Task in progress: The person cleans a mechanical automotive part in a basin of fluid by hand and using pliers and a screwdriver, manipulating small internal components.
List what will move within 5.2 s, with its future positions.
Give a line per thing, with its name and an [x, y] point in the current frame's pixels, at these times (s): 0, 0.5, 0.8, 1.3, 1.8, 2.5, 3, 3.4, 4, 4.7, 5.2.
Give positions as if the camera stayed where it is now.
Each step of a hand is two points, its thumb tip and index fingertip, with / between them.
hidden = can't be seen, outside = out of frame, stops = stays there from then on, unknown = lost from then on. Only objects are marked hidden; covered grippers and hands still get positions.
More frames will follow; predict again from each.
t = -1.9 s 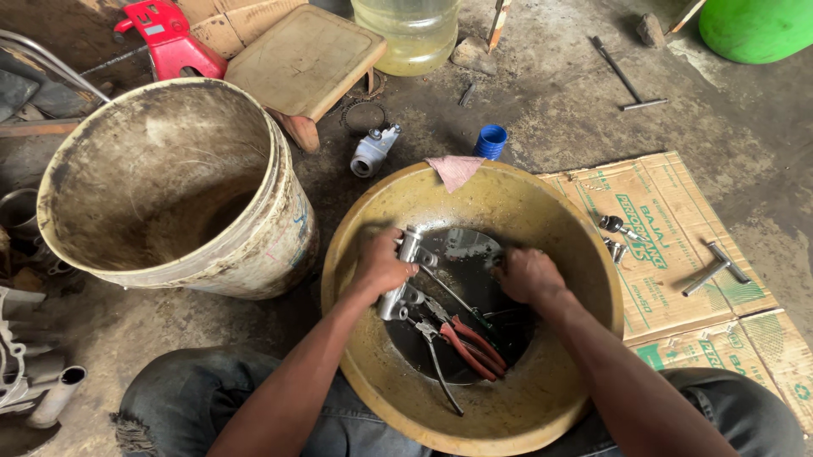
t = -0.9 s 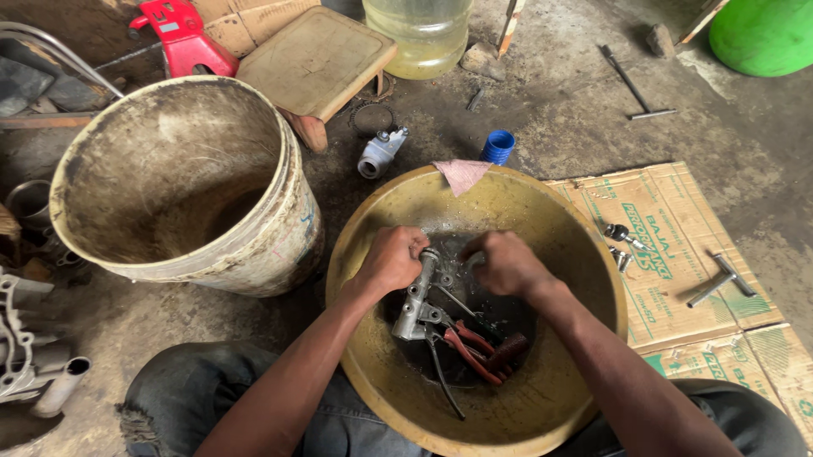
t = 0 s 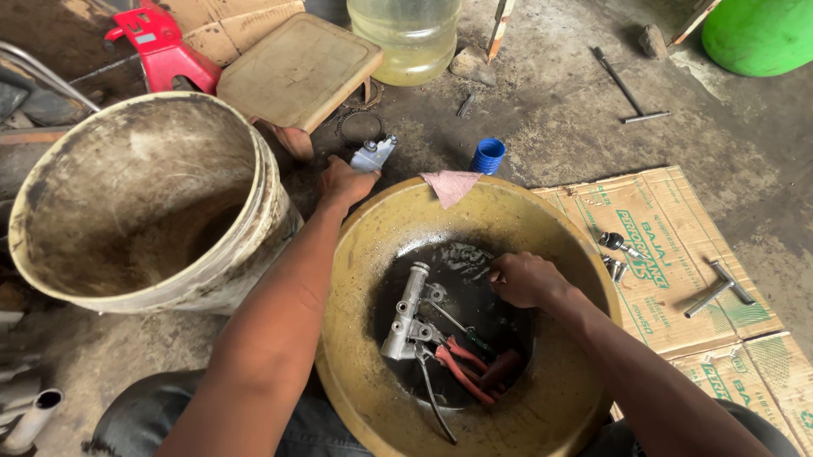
translucent white plastic fluid reservoir: [371, 155] [347, 135] [370, 153] [460, 324] [438, 299] [427, 295] [425, 291] [425, 290] [422, 283] [423, 282] [417, 280]
pink cloth rag: [451, 185] [451, 185] [451, 185] [451, 185] [451, 185] [492, 211] [508, 300] [461, 306] [492, 359] [485, 315] [482, 324]
left hand: [377, 173]/[334, 160] [341, 150]/[318, 133] [328, 150]/[317, 123] [433, 281]/[440, 276] [433, 280]/[420, 269] [424, 273]/[410, 265] [424, 270]/[408, 264] [423, 269]/[405, 264] [420, 260]/[402, 259] [415, 253]/[403, 250] [412, 253]/[399, 252]
right hand: [498, 285]/[489, 278] [478, 272]/[497, 270] [466, 316]/[474, 321] [449, 289]/[433, 284] [477, 243]/[473, 213] [518, 210]/[511, 236] [505, 269]/[500, 225] [478, 323]/[453, 280] [493, 351]/[476, 331] [500, 326]/[487, 281] [486, 321]/[464, 312]

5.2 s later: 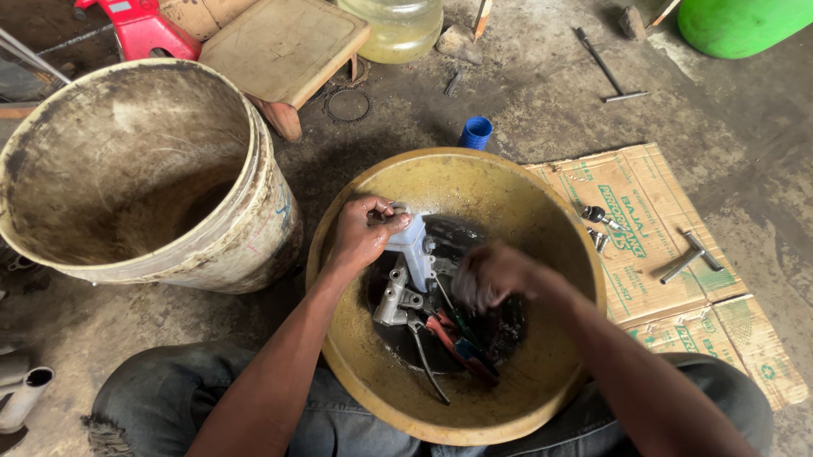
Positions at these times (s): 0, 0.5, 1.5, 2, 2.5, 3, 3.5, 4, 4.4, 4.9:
translucent white plastic fluid reservoir: [412, 245] [414, 247] [406, 259] [431, 289] [452, 290] [440, 277] [412, 241] [419, 235] [413, 240] [413, 251]
pink cloth rag: [473, 287] [466, 270] [461, 280] [434, 228] [430, 223] [426, 233] [484, 268] [413, 272] [407, 279] [445, 250]
left hand: [406, 220]/[394, 219] [408, 222]/[395, 222] [392, 201]/[402, 217] [421, 230]/[420, 248] [433, 245]/[445, 260] [413, 230]/[435, 244] [397, 203]/[415, 217] [409, 209]/[426, 234] [410, 206]/[426, 240] [421, 207]/[429, 222]
right hand: [477, 284]/[455, 277] [476, 278]/[458, 258] [474, 299]/[454, 288] [427, 262]/[422, 237] [414, 210]/[430, 215] [412, 235]/[418, 239] [488, 283]/[480, 271] [413, 282]/[404, 257] [441, 283]/[407, 271] [460, 258]/[427, 240]

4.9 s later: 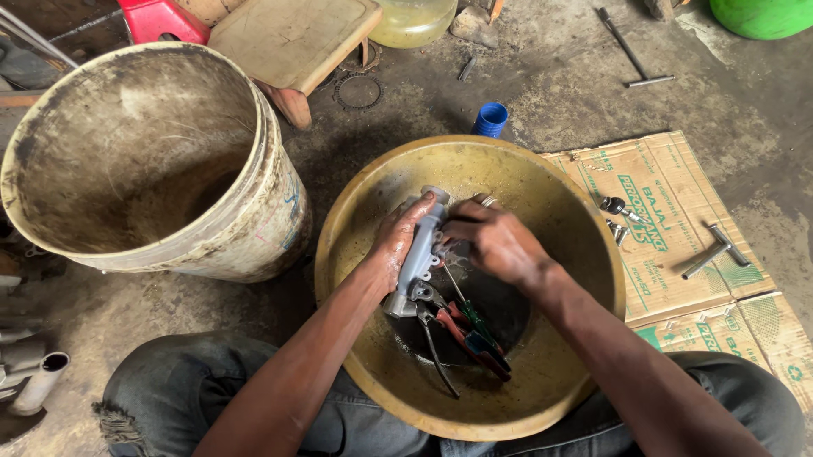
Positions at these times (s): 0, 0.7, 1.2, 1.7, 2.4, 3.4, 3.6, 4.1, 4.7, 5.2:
pink cloth rag: [455, 241] [501, 254] [453, 256] [453, 275] [464, 267] [533, 248] stops
long dark green screwdriver: [465, 305] [465, 305] [465, 305] [465, 305] [465, 305] [489, 259] [497, 260] [506, 266] [493, 268] [502, 296]
left hand: [431, 197]/[439, 212] [411, 185]/[425, 203] [411, 187]/[440, 214] [425, 193]/[439, 217] [415, 187]/[442, 218] [402, 180]/[429, 202] [407, 180]/[433, 206] [397, 179]/[436, 205] [403, 184]/[433, 208] [415, 190]/[444, 214]
right hand: [470, 250]/[436, 231] [504, 256]/[503, 245] [466, 260]/[443, 246] [437, 271]/[441, 255] [454, 244]/[449, 235] [497, 300]/[499, 298] [492, 304]/[495, 303] [490, 305]/[495, 303] [486, 306]/[484, 313] [491, 179]/[473, 195]

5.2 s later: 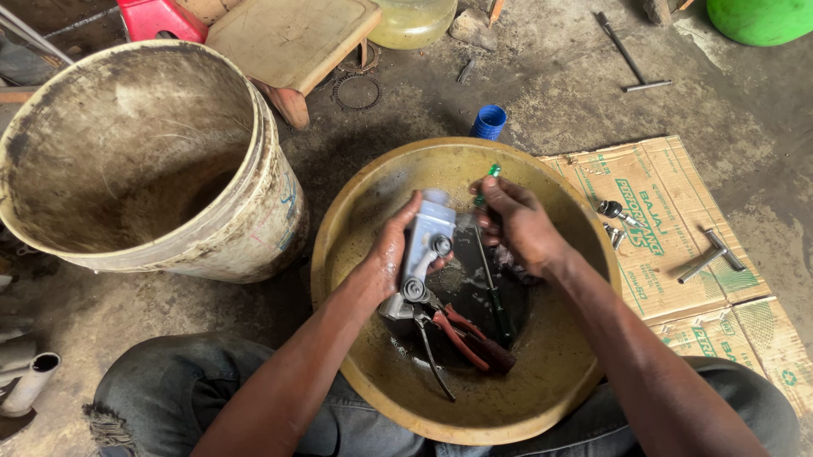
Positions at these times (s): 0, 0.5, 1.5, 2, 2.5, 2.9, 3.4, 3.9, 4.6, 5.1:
small bright green screwdriver: [486, 185] [464, 199] [460, 213] [461, 218] [469, 209] [464, 215] stops
left hand: [413, 194]/[443, 218] [426, 199]/[454, 232] stops
right hand: [489, 183]/[472, 199] [454, 209]/[455, 212] [448, 220]/[456, 222] [445, 224]/[452, 222] [450, 224]/[456, 220] [449, 227]/[457, 223] [450, 225]/[455, 222] [448, 230]/[454, 225] [449, 234]/[455, 231] [451, 230]/[455, 221]

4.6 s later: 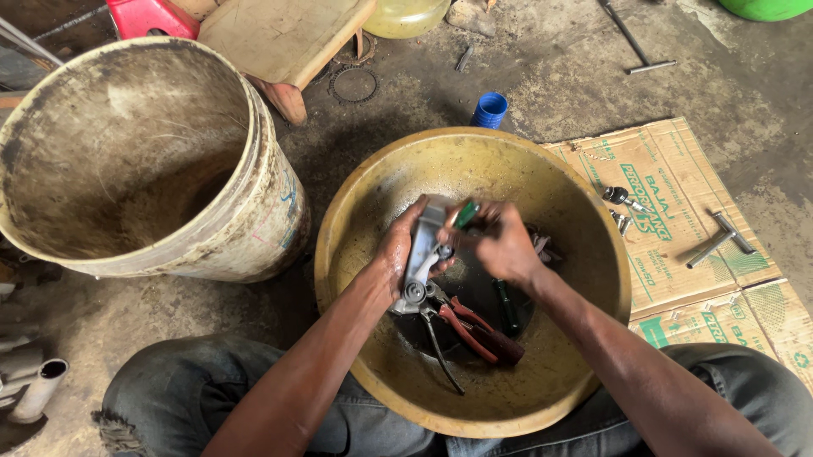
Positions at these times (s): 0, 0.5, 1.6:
left hand: [423, 195]/[454, 218] [423, 197]/[451, 221] [442, 211]/[463, 240]

